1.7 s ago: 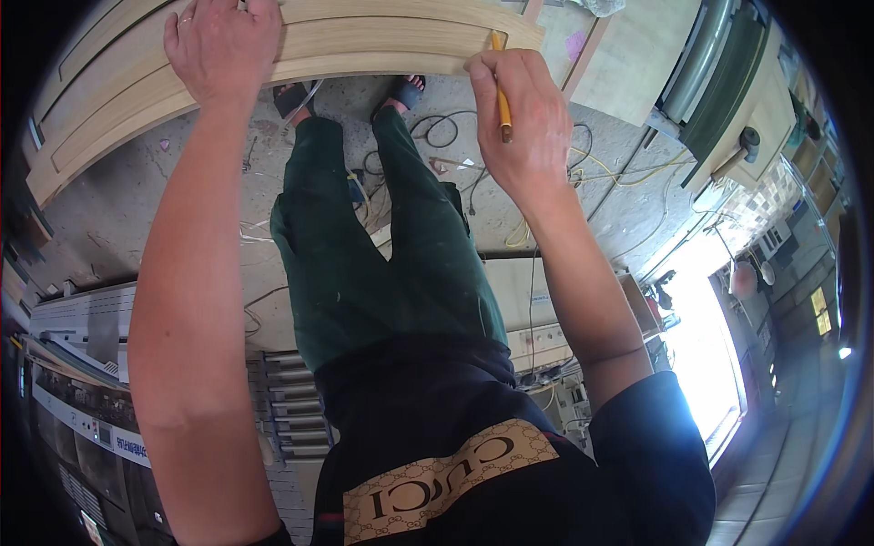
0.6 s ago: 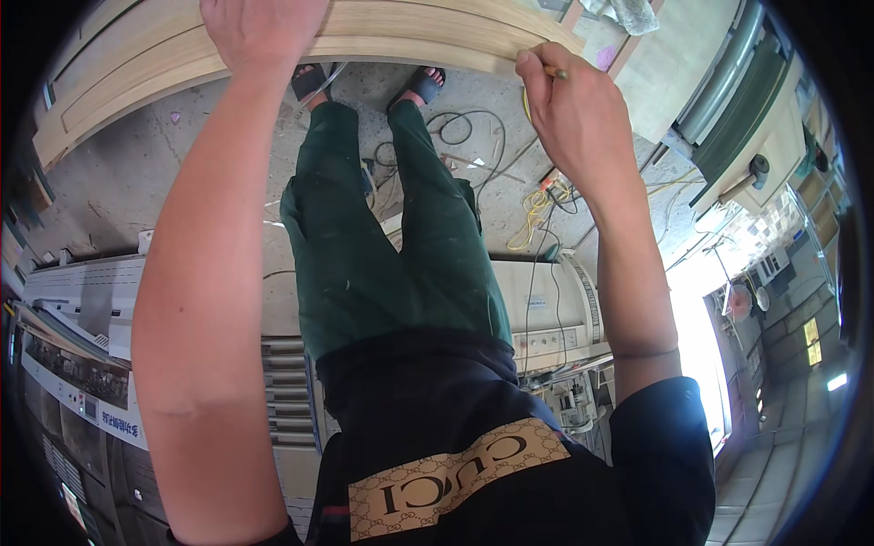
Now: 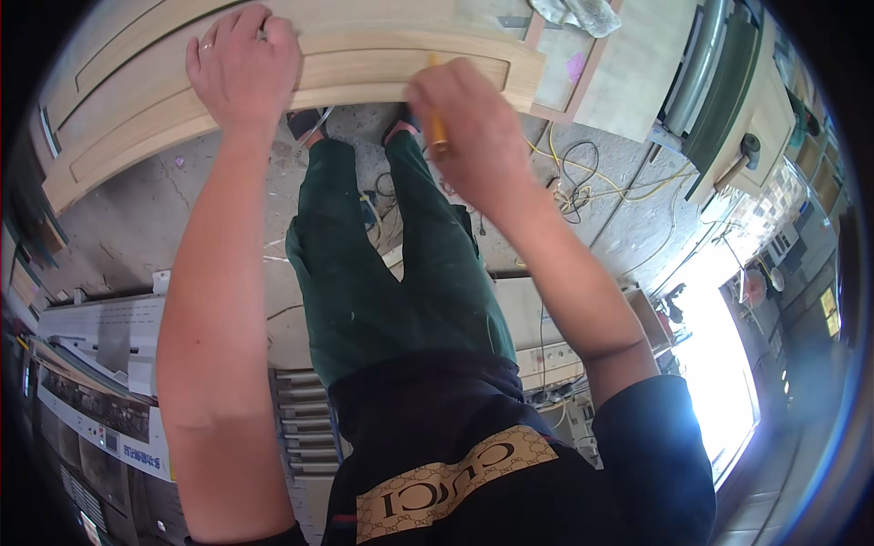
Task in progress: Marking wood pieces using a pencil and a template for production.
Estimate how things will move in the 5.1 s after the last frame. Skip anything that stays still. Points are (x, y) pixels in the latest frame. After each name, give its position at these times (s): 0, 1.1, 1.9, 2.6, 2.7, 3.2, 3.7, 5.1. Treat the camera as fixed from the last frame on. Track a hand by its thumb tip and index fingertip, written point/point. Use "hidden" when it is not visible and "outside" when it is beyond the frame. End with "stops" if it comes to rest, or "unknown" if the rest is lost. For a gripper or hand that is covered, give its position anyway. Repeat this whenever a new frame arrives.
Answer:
yellow pencil: (436, 109) (542, 104) (429, 323) (430, 304) (420, 300) (422, 320) (422, 338) (447, 305)
slotted wooden template frame: (314, 68) (250, 77) (235, 84) (216, 79) (200, 70) outside outside hidden
long wooden panel: (314, 71) (253, 80) (241, 83) (224, 75) (210, 66) outside outside outside
left hand: (269, 20)/(267, 15) (267, 20)/(261, 19) (157, 143)/(148, 83) (142, 147)/(140, 86) (130, 146)/(129, 81) unknown
right hand: (421, 105)/(421, 94) (481, 114)/(535, 51) (409, 314)/(421, 307) (422, 295)/(436, 280) (411, 293)/(426, 278) (413, 315)/(425, 300) (412, 335)/(424, 320) (439, 296)/(448, 282)

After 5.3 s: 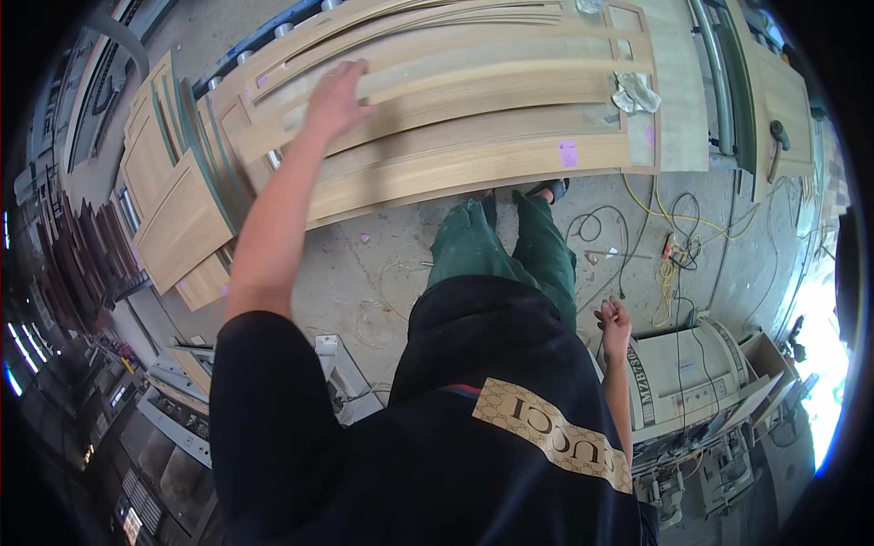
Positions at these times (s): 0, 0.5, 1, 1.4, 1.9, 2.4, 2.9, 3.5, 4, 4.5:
yellow pencil: (609, 314) (609, 327) (611, 320) (610, 313) (601, 311) (596, 326) (616, 289) (722, 203) (707, 259) (731, 261)
slotted wooden template frame: (417, 76) (444, 108) (449, 100) (449, 100) (460, 96) stops
slotted wooden template frame: (358, 25) (358, 25) (358, 25) (358, 25) (358, 25) (390, 18) (379, 38) (440, 160) (650, 95) (728, 116)
left hand: (369, 108)/(364, 65) (399, 135)/(396, 98) (397, 134)/(395, 95) (396, 133)/(397, 97) (403, 90)/(391, 64) (394, 38)/(393, 27) (378, 46)/(369, 37) (503, 220)/(490, 196) (711, 286)/(741, 281) (626, 276)/(608, 238)
right hand: (604, 304)/(608, 297) (602, 317)/(608, 310) (601, 313)/(608, 304) (600, 305)/(606, 297) (591, 303)/(596, 297) (586, 316)/(590, 313) (604, 282)/(609, 273) (707, 197)/(711, 175) (690, 254)/(683, 244) (728, 239)/(719, 227)

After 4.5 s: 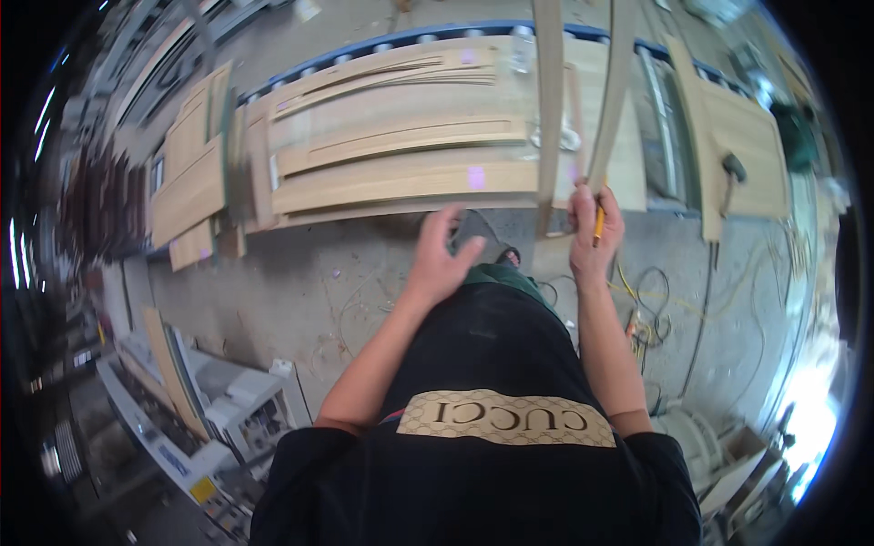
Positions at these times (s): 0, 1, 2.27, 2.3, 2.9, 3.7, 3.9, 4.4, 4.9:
yellow pencil: (599, 218) (503, 183) (550, 198) (551, 201) (546, 199) (549, 202) (550, 203) (550, 202) (539, 235)
slotted wooden template frame: (580, 96) (349, 103) (410, 188) (411, 189) (420, 178) (424, 180) (425, 179) (423, 179) (414, 184)
left hand: (479, 242)/(461, 207) (397, 172)/(394, 153) (385, 214)/(393, 180) (386, 215)/(393, 180) (394, 209)/(400, 172) stops
right hand: (582, 190)/(573, 184) (473, 181)/(487, 177) (533, 185)/(550, 183) (532, 187)/(549, 186) (530, 185)/(546, 184) (531, 186)/(545, 187) (531, 186)/(542, 187) (532, 186)/(544, 187) (521, 219)/(540, 218)

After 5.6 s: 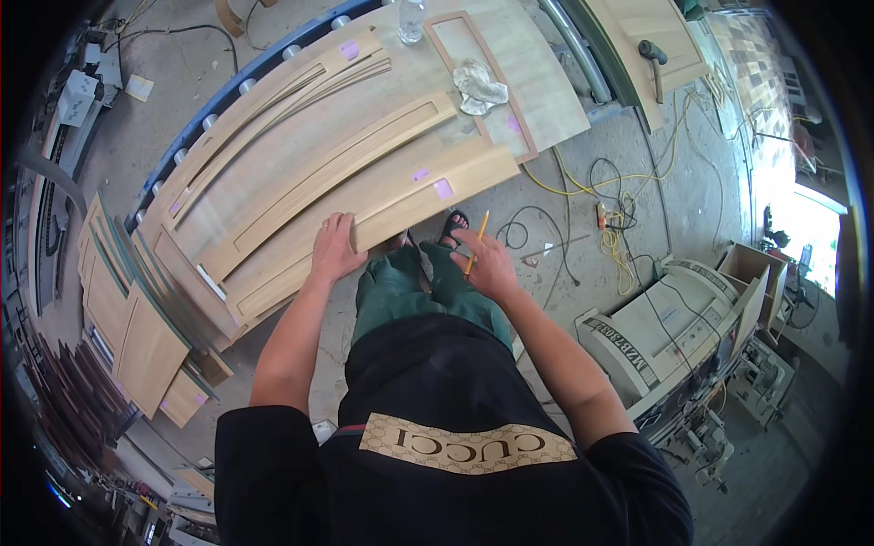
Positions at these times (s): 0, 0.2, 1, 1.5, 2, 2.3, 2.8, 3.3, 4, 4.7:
yellow pencil: (477, 243) (465, 225) (550, 215) (649, 199) (688, 230) (667, 244) (661, 240) (660, 237) (656, 237) (653, 244)
slotted wooden template frame: (376, 221) (404, 231) (401, 174) (628, 126) (705, 176) (685, 176) (678, 172) (675, 169) (668, 170) (665, 178)
long wooden panel with purple label: (376, 222) (404, 233) (369, 176) (495, 130) (460, 106) (478, 109) (519, 116) (533, 124) (543, 136) (542, 144)
left hand: (362, 252)/(351, 215) (385, 268)/(376, 223) (439, 326)/(342, 290) (444, 160)/(534, 46) (337, 32)/(508, 0) (369, 17)/outside outside/(595, 22) outside/(621, 30) outside/(637, 32) outside/(641, 43)
right hand: (452, 261)/(457, 234) (451, 252)/(443, 212) (499, 276)/(521, 190) (597, 274)/(610, 117) (675, 223)/(676, 179) (657, 231)/(661, 207) (652, 229)/(652, 203) (652, 225)/(651, 201) (648, 225)/(646, 200) (640, 233)/(646, 204)

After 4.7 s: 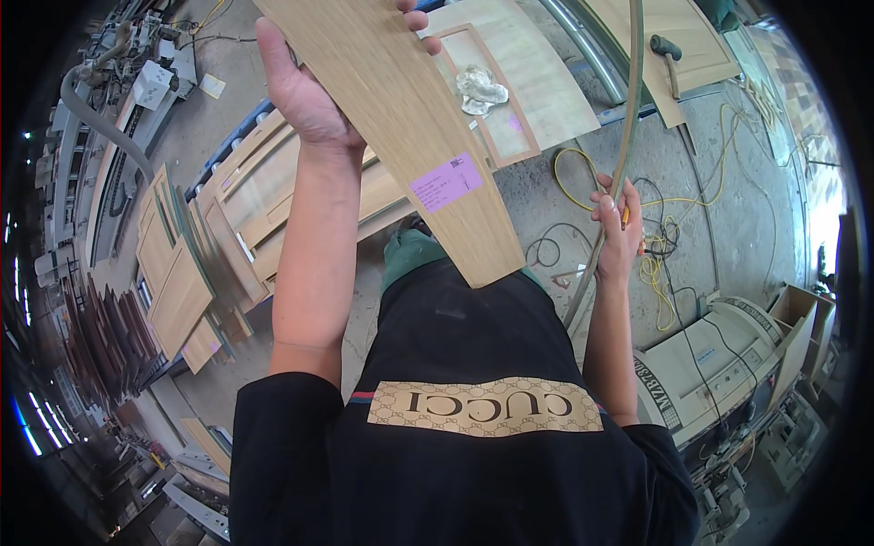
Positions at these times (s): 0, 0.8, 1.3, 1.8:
slotted wooden template frame: (627, 136) (618, 142) (630, 150) (639, 159)
long wooden panel with purple label: (371, 82) (361, 94) (351, 79) (391, 108)
left hand: (254, 26)/outside (239, 40)/outside (233, 47)/outside (353, 184)/(326, 154)
right hand: (601, 198)/(616, 172) (601, 201)/(606, 178) (612, 201)/(614, 183) (620, 201)/(620, 194)

